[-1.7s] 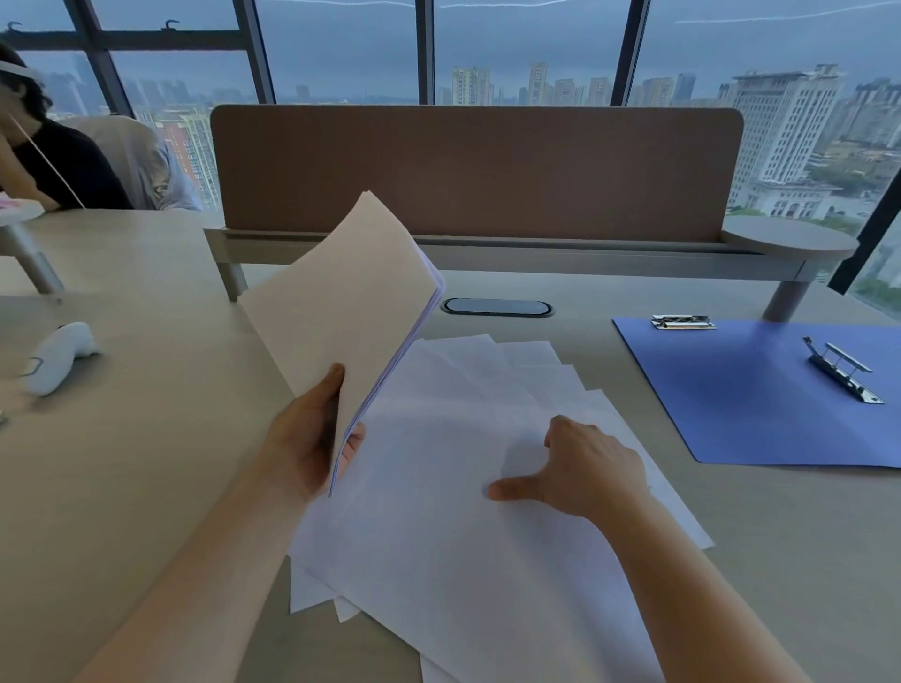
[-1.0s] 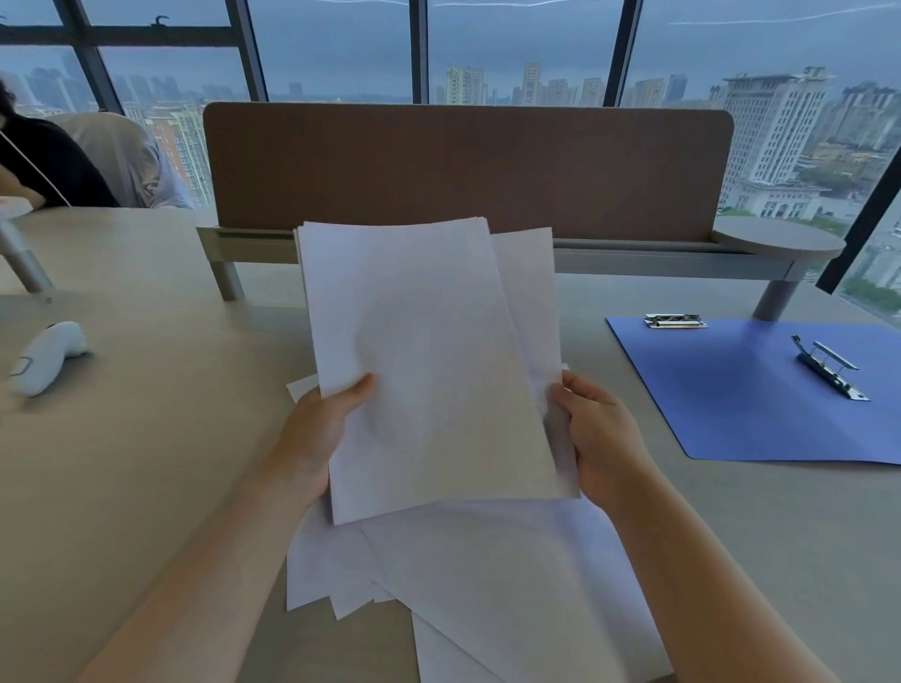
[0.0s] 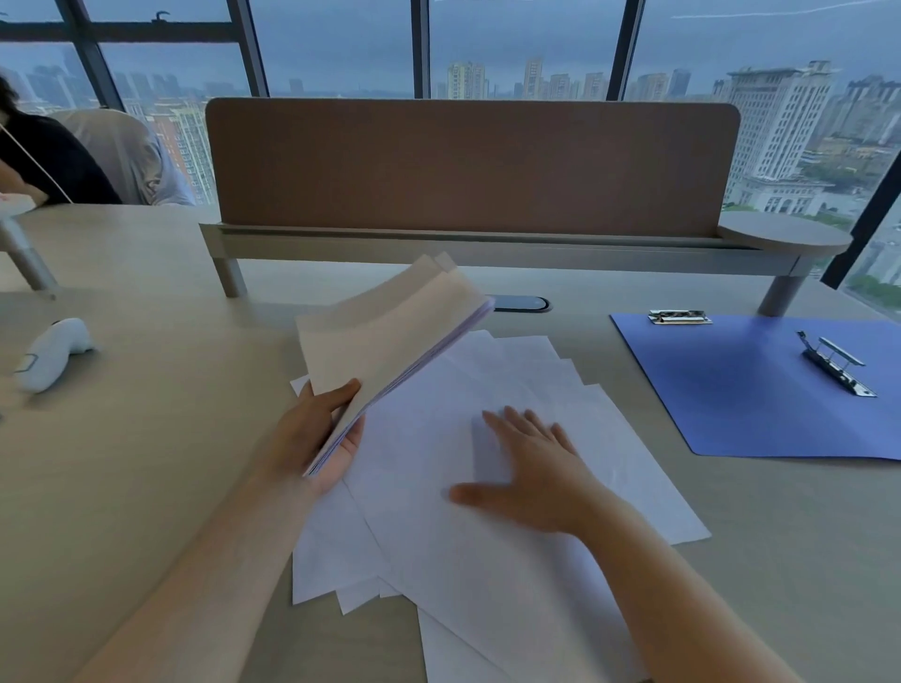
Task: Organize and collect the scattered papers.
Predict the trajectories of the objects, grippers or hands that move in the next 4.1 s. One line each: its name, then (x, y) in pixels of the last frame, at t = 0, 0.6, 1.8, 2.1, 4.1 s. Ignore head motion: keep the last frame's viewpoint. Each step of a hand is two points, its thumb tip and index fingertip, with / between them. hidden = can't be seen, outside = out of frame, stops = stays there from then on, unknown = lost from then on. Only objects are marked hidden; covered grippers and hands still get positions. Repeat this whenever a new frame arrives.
stack of white papers: (387, 345) (419, 352) (423, 380) (431, 397) (380, 342)
white paper sheet: (472, 472) (457, 463) (546, 470) (539, 491) hidden
left hand: (363, 385)/(351, 376) (378, 386)/(379, 359) (363, 375)/(373, 373) (374, 387)/(379, 373) (348, 398)/(358, 393)
right hand: (451, 487)/(485, 405) (536, 383)/(564, 387) (528, 396)/(523, 400) (530, 395)/(520, 411) (484, 434)/(548, 376)

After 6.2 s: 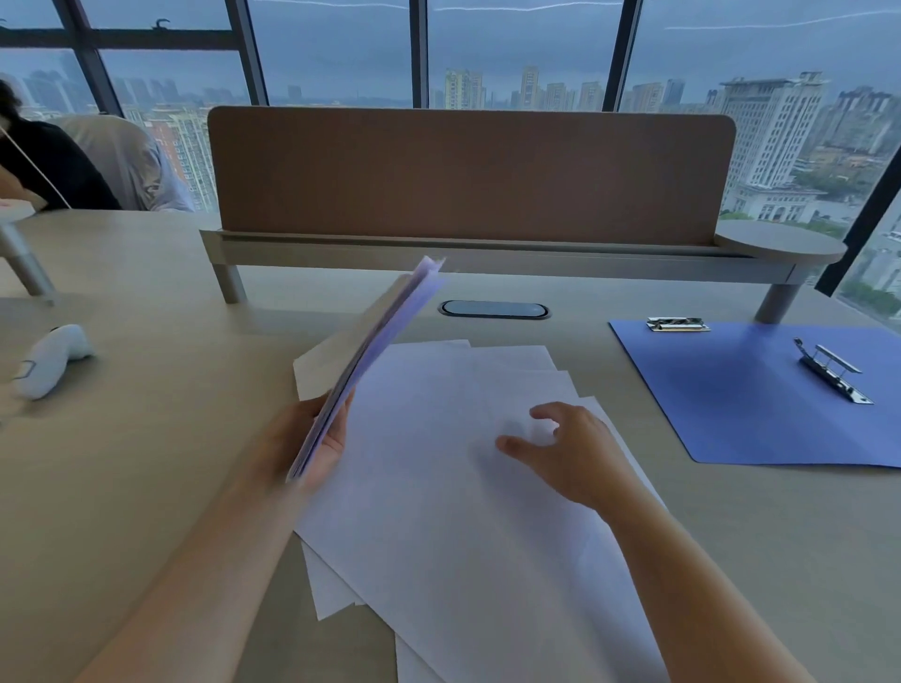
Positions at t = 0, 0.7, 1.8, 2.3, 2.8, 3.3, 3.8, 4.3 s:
stack of white papers: (359, 352) (392, 362) (425, 399) (451, 328) (470, 341) (472, 342) (374, 331) (370, 331)
white paper sheet: hidden hidden (523, 595) (523, 595) (523, 595) (523, 595) (523, 595) (484, 545)
left hand: (338, 395)/(352, 407) (347, 387)/(352, 398) (366, 388)/(359, 364) (386, 339)/(352, 297) (393, 292)/(365, 255) (418, 344)/(418, 333) (357, 371)/(361, 370) (357, 371)/(362, 377)
right hand: (498, 437)/(532, 409) (472, 512)/(534, 451) (534, 424)/(508, 392) (532, 358)/(529, 346) (536, 305)/(555, 280) (522, 356)/(523, 355) (580, 350)/(574, 385) (527, 455)/(525, 444)

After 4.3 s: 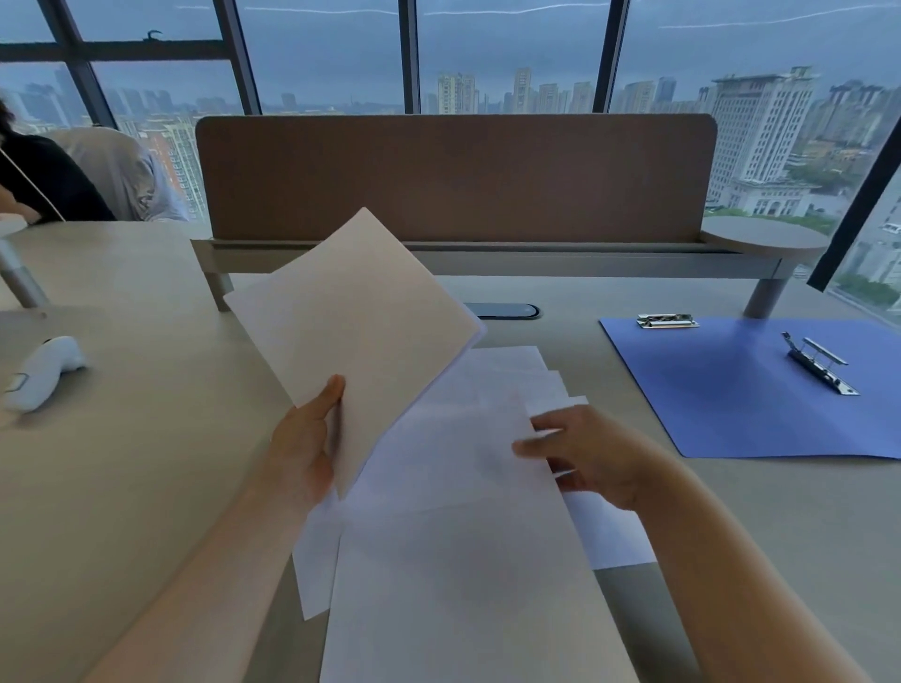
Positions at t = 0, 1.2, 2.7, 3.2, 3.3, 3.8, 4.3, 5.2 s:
stack of white papers: (359, 335) (441, 386) (467, 303) (451, 331) (413, 335) (311, 332) (343, 336) (387, 344)
white paper sheet: (465, 542) (486, 575) hidden hidden hidden hidden hidden hidden
white paper sheet: hidden hidden (514, 524) (514, 524) (514, 524) (489, 481) (467, 485) (479, 460)
left hand: (347, 375)/(352, 381) (386, 404)/(407, 404) (396, 352)/(354, 304) (398, 382)/(406, 381) (375, 377)/(377, 374) (312, 393)/(331, 374) (340, 382)/(345, 390) (356, 376)/(358, 377)
right hand: (516, 454)/(514, 444) (530, 441)/(516, 433) (555, 287)/(536, 302) (517, 371)/(506, 382) (497, 389)/(514, 411) (436, 500)/(488, 448) (479, 459)/(537, 413) (539, 392)/(524, 392)

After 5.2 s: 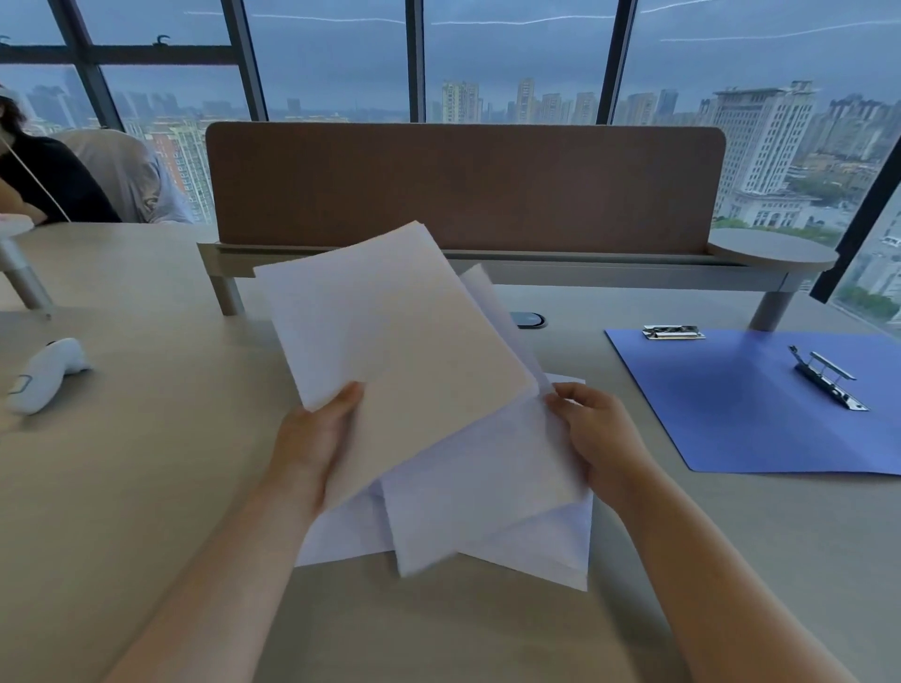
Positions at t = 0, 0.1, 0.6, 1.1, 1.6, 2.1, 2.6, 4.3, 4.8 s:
stack of white papers: (394, 352) (402, 360) (426, 387) (391, 379) (391, 373) (410, 373) (413, 379) (389, 351) (410, 367)
white paper sheet: (535, 535) (535, 535) (535, 535) (489, 461) (480, 454) (513, 338) hidden hidden hidden
white paper sheet: hidden hidden hidden (481, 535) (481, 535) (481, 535) (481, 535) (415, 500) hidden
left hand: (363, 384)/(364, 385) (370, 386)/(371, 386) (386, 404)/(375, 380) (349, 400)/(336, 390) (351, 397)/(352, 400) (364, 392)/(358, 373) (365, 391)/(326, 362) (338, 387)/(334, 377) (350, 393)/(338, 376)
right hand: (546, 403)/(531, 403) (547, 406)/(530, 399) (524, 407)/(502, 393) (591, 369)/(608, 373) (536, 429)/(534, 431) (518, 407)/(498, 392) (482, 437)/(459, 413) (407, 423)/(413, 401) unknown

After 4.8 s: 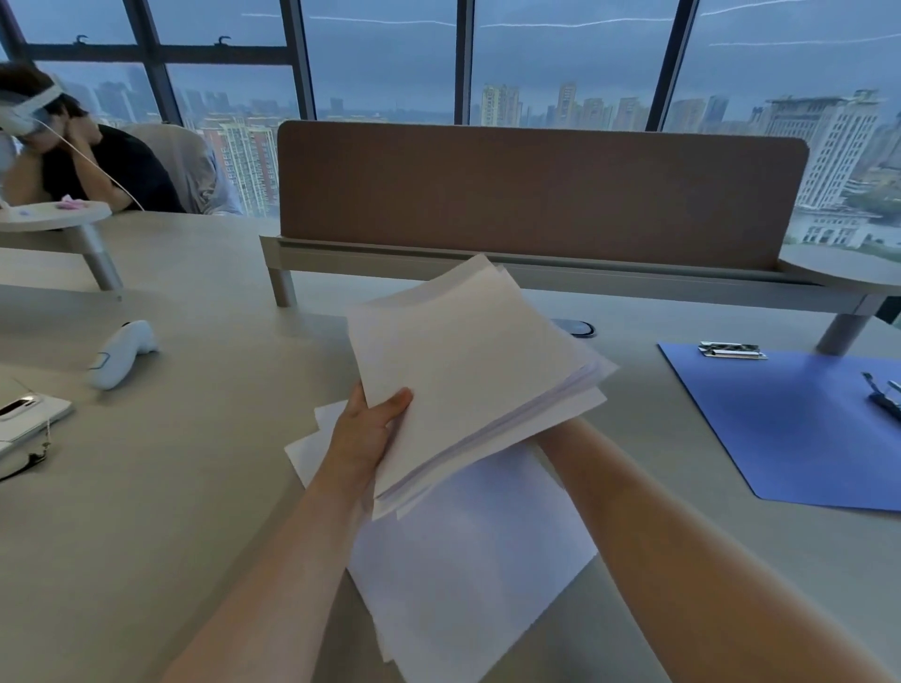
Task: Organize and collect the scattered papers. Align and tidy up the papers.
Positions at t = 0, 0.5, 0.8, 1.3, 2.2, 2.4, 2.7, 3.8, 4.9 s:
stack of white papers: (467, 369) (500, 421) (529, 456) (533, 482) (609, 430) (598, 381) (593, 389) (580, 383) (566, 367)
left hand: (409, 391)/(396, 374) (446, 417)/(441, 395) (467, 439)/(466, 418) (486, 454)/(458, 419) (535, 288)/(526, 257) (542, 260)/(529, 237) (513, 263)/(539, 229) (491, 187)/(504, 178) (518, 376)/(512, 363)

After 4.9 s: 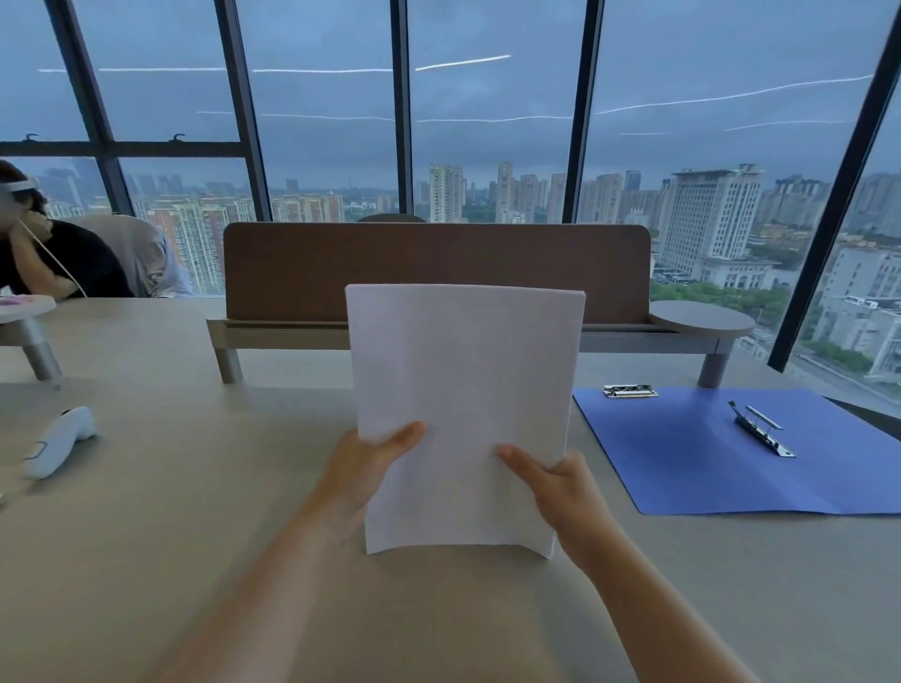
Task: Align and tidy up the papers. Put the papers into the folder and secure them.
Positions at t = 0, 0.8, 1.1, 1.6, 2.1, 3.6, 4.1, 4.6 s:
stack of white papers: (462, 415) (455, 438) (454, 440) (469, 453) (479, 417) (598, 448) (563, 439) (436, 448)
open blue folder with metal clips: (746, 449) (746, 449) (746, 449) (746, 449) (746, 449) (801, 445) (743, 484) (466, 534)
left hand: (423, 426)/(421, 416) (376, 314)/(395, 296) (383, 332)/(399, 306) (407, 332)/(415, 346) (437, 398)/(438, 390) (567, 468)/(566, 472) (530, 466)/(536, 462) (409, 477)/(406, 481)
right hand: (500, 449)/(495, 451) (524, 339)/(522, 305) (519, 341)/(514, 311) (533, 347)/(525, 359) (514, 458)/(515, 451) (712, 479)/(730, 465) (622, 534)/(635, 493) (326, 645)/(361, 537)

